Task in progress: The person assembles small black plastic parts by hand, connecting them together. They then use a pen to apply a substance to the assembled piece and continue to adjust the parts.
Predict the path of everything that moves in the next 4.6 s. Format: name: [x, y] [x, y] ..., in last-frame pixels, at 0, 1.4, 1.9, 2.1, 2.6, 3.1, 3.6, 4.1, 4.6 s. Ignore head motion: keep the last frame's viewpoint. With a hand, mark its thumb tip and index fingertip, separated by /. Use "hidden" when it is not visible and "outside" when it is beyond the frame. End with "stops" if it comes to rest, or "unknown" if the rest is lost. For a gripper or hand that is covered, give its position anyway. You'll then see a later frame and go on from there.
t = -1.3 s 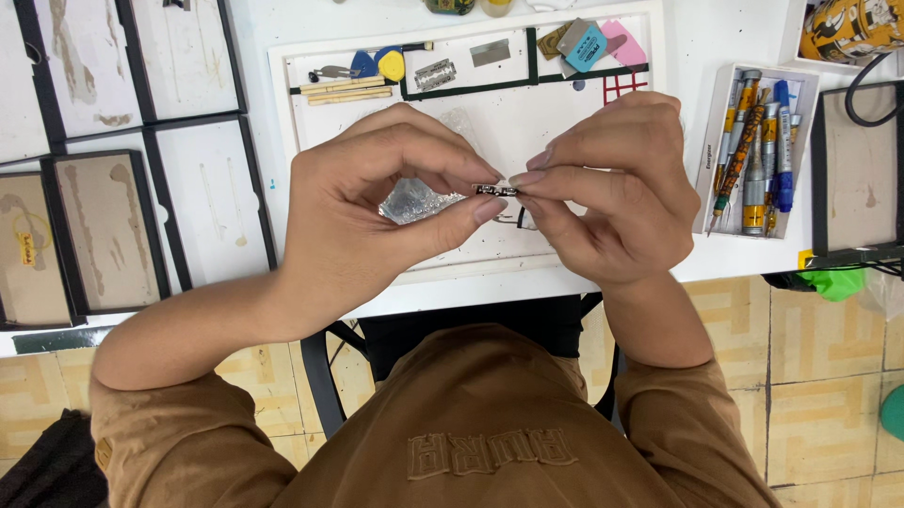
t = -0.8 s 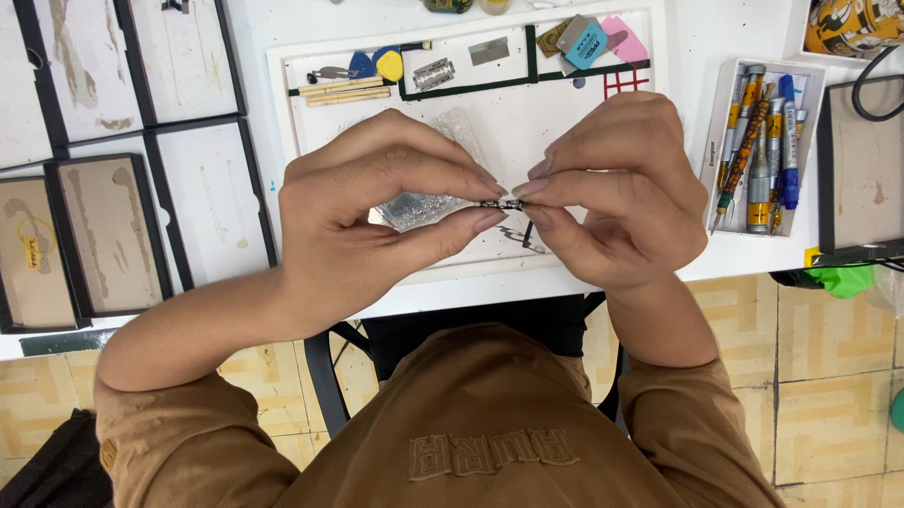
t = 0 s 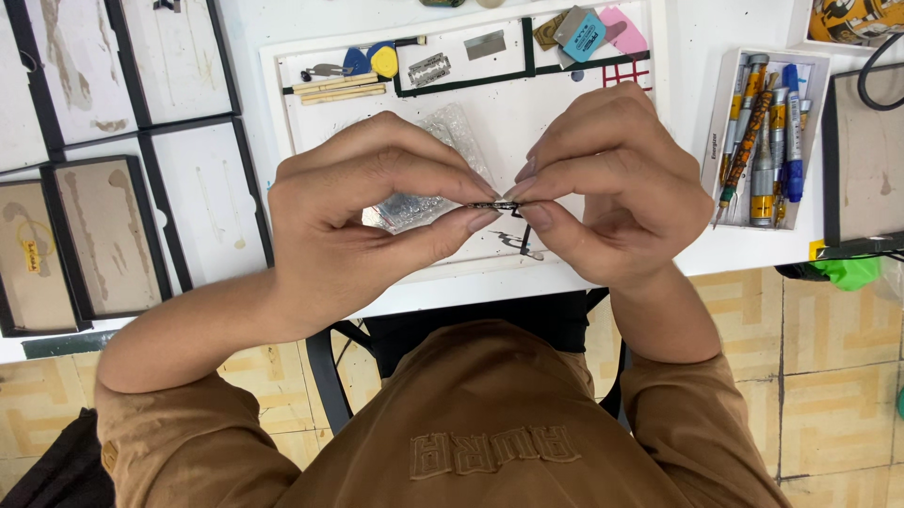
small black flex cable part: [507, 212] [500, 196] [499, 198] [499, 199] [499, 196] [498, 193] stops
left hand: [493, 216]/[486, 195] [480, 196]/[465, 192] [484, 196]/[469, 192] [482, 196]/[467, 192] [482, 199]/[467, 189] [492, 202]/[481, 167] [500, 200]/[485, 175] [498, 197]/[488, 177] [495, 207]/[484, 166]
right hand: [522, 197]/[525, 186] [500, 189]/[514, 161] [507, 186]/[516, 160] [506, 184]/[516, 159] [506, 179]/[516, 159] [510, 175]/[521, 158] [513, 175]/[525, 158] [511, 173]/[522, 161] [510, 168]/[522, 155]

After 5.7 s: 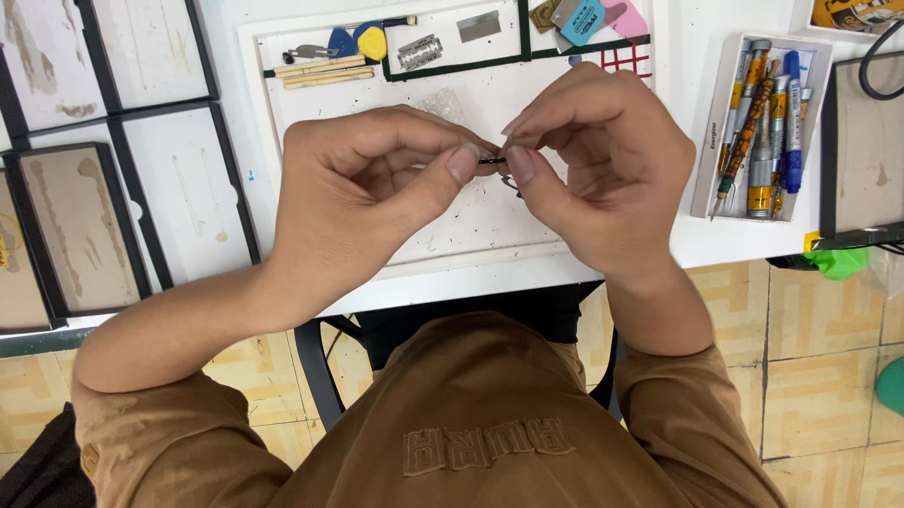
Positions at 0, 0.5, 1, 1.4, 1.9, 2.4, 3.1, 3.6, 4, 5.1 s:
small black flex cable part: [500, 167] [501, 163] [501, 160] [492, 162] [497, 158] [493, 146] [452, 147] [470, 137] [464, 124] [460, 194]
small clear zip bag: hidden hidden hidden hidden hidden hidden [388, 186] [369, 212] [378, 189] [432, 266]
left hand: [474, 162]/[483, 156] [473, 161]/[482, 159] [482, 170]/[486, 151] [487, 176]/[486, 142] [475, 158]/[475, 147] [470, 155]/[470, 143] [396, 219]/[354, 163] [334, 219]/[295, 162] [365, 198]/[312, 140] [458, 253]/[411, 202]
right hand: [508, 148]/[532, 122] [508, 145]/[530, 121] [514, 136]/[534, 118] [503, 144]/[526, 122] [543, 136]/[521, 103] [491, 153]/[510, 116] [447, 133]/[446, 116] [470, 100]/[467, 92] [471, 97]/[460, 88] [443, 175]/[448, 143]

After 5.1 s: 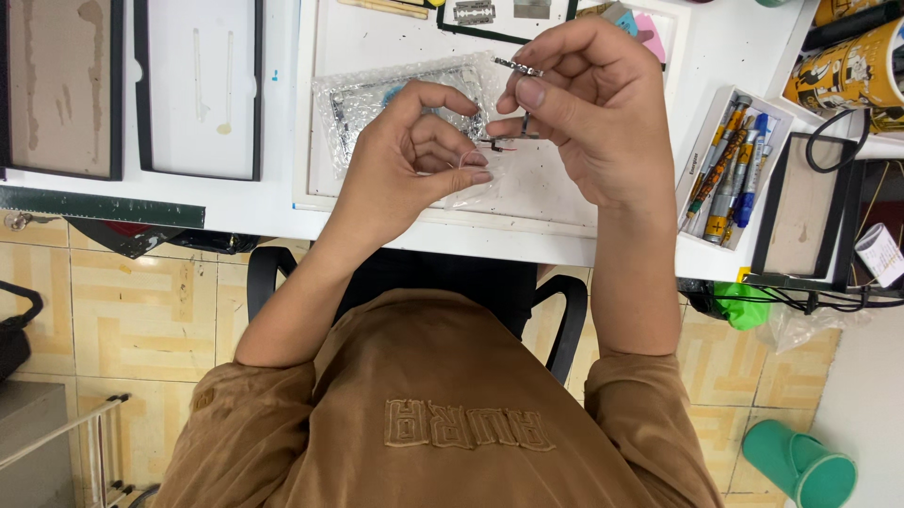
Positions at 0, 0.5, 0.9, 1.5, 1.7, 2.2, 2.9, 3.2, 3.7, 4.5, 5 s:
small black flex cable part: [523, 113] [514, 122] [523, 116] [510, 124] [505, 122] [503, 113] [503, 85] [502, 83] [506, 87] [511, 74] [505, 63]
small clear zip bag: [470, 181] [470, 183] [468, 185] [471, 184] [470, 178] [463, 144] [452, 94] [457, 101] [462, 98] [465, 103] [450, 86]
left hand: [493, 178]/[467, 116] [482, 189]/[464, 117] [479, 190]/[462, 117] [482, 192]/[467, 108] [479, 188]/[463, 106] [451, 141]/[455, 105] [459, 72]/[460, 51] [455, 74]/[471, 60] [469, 71]/[479, 55] [503, 120]/[498, 36] [503, 119]/[486, 13]
right hand: [514, 90]/[526, 62] [502, 107]/[511, 78] [518, 97]/[532, 68] [503, 101]/[512, 73] [497, 98]/[511, 70] [498, 82]/[511, 57] [488, 101]/[512, 59] [490, 95]/[509, 54] [481, 106]/[506, 58] [543, 61]/[521, 65] [546, 79]/[523, 50]

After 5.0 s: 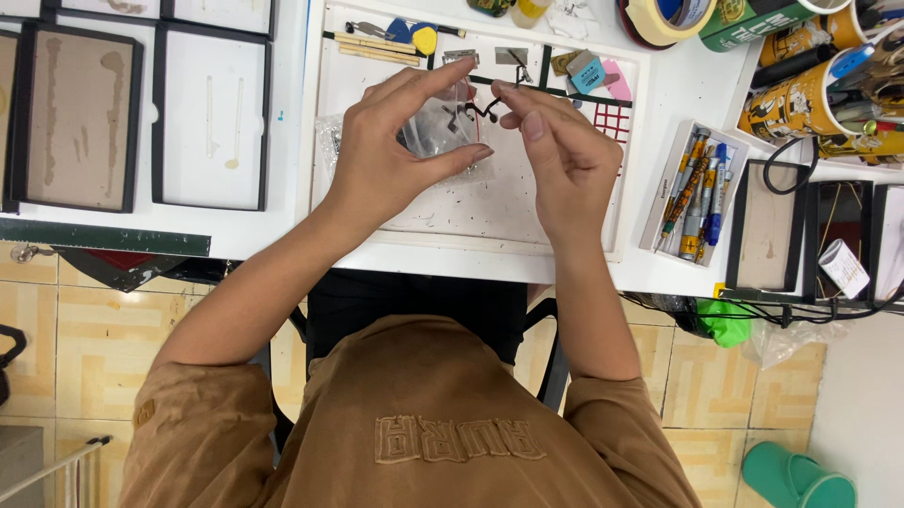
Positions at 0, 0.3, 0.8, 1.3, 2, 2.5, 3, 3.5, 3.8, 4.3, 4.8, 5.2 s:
small black flex cable part: [490, 103] [467, 107] [446, 120] [444, 130] [475, 131] [459, 146] [476, 123] [478, 132] [481, 142] [478, 106] [471, 102] [449, 119]
small clear zip bag: [444, 123] [438, 122] [432, 121] [421, 137] [440, 147] [439, 149] [438, 145] [435, 144] [434, 143] [433, 139] stops
left hand: [490, 150]/[473, 63] [485, 143]/[466, 65] [480, 138]/[461, 63] [478, 158]/[448, 77] [485, 172]/[470, 95] [483, 170]/[470, 94] [486, 176]/[472, 92] [482, 167]/[467, 88] [481, 165]/[464, 87] [481, 168]/[464, 83] [479, 162]/[458, 79] [477, 156]/[454, 78]
right hand: [526, 116]/[505, 93] [496, 134]/[481, 113] [479, 150]/[467, 117] [555, 122]/[530, 109] [498, 132]/[479, 124] [485, 153]/[495, 130] [507, 126]/[505, 124] [498, 135]/[506, 129] [503, 125]/[527, 116] [499, 111]/[512, 96] [487, 121]/[503, 106] [474, 131]/[482, 113]

